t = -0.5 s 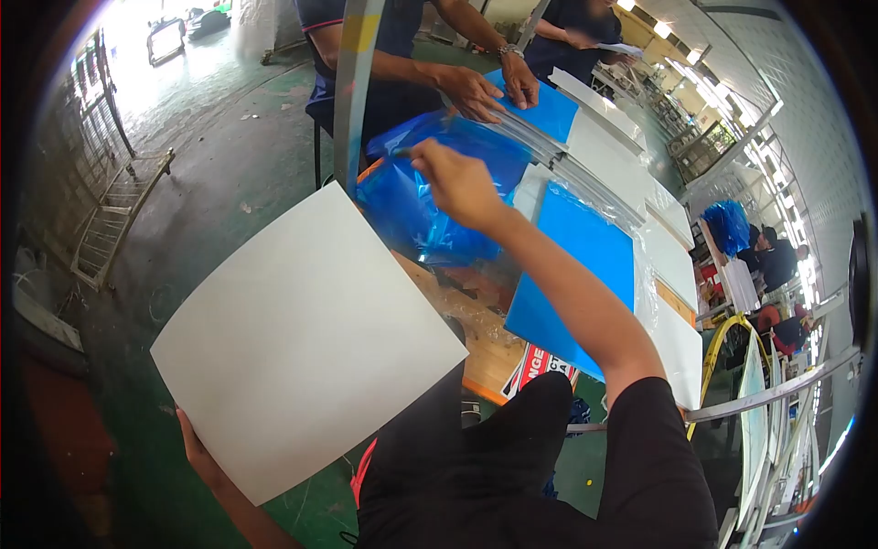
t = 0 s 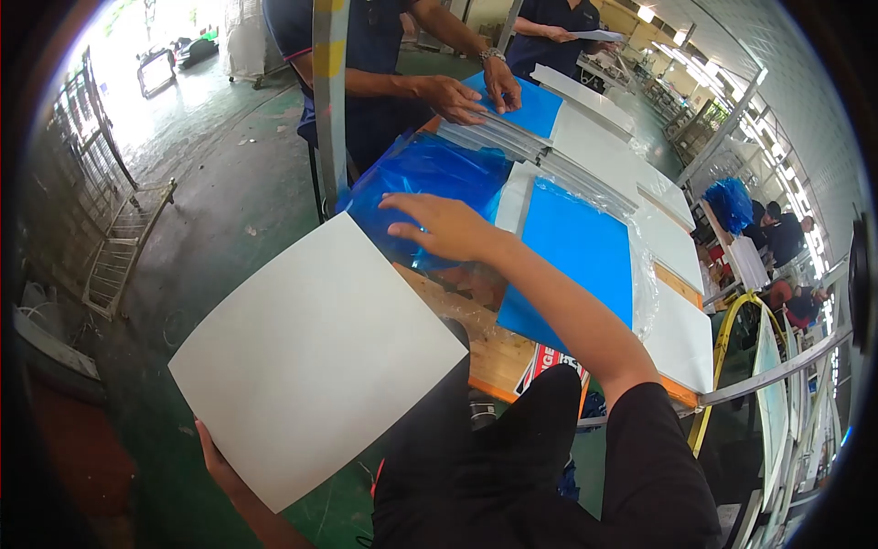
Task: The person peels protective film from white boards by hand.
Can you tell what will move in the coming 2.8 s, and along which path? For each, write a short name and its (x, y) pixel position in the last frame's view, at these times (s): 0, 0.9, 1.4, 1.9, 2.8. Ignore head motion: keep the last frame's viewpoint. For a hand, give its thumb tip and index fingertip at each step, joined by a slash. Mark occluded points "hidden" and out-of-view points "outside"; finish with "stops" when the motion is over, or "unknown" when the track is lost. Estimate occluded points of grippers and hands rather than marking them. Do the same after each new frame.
white board: (317, 360) (673, 335) (682, 329) (686, 325) (685, 322)
left hand: (201, 423)/(216, 396) (568, 349)/(561, 317) unknown
right hand: (396, 226)/(391, 204) (685, 408)/(681, 387) unknown

